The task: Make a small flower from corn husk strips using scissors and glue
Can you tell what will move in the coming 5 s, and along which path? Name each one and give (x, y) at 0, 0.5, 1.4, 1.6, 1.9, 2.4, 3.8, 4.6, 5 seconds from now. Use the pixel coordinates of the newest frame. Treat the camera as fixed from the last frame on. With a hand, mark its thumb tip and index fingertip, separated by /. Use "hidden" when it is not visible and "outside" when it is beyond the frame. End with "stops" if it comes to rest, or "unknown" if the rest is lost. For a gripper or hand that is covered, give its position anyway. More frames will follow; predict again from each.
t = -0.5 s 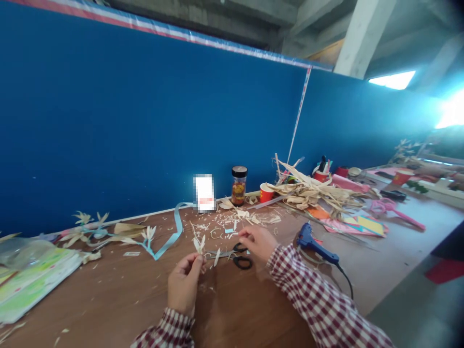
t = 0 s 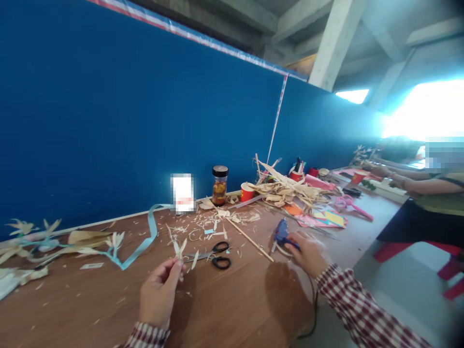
blue hot glue gun: (283, 237) (290, 228) (295, 205) (307, 201) (325, 209) (247, 226) (209, 253) (209, 253) (212, 247)
coil of gray wire: (280, 246) (280, 246) (278, 232) (281, 250) (287, 250) stops
right hand: (286, 244)/(284, 241) (300, 241)/(298, 229) (290, 219)/(290, 220) (303, 211)/(294, 215) (319, 220)/(311, 226) (243, 248)/(244, 249) (212, 268)/(208, 272) (211, 269)/(208, 273) (215, 264)/(211, 270)

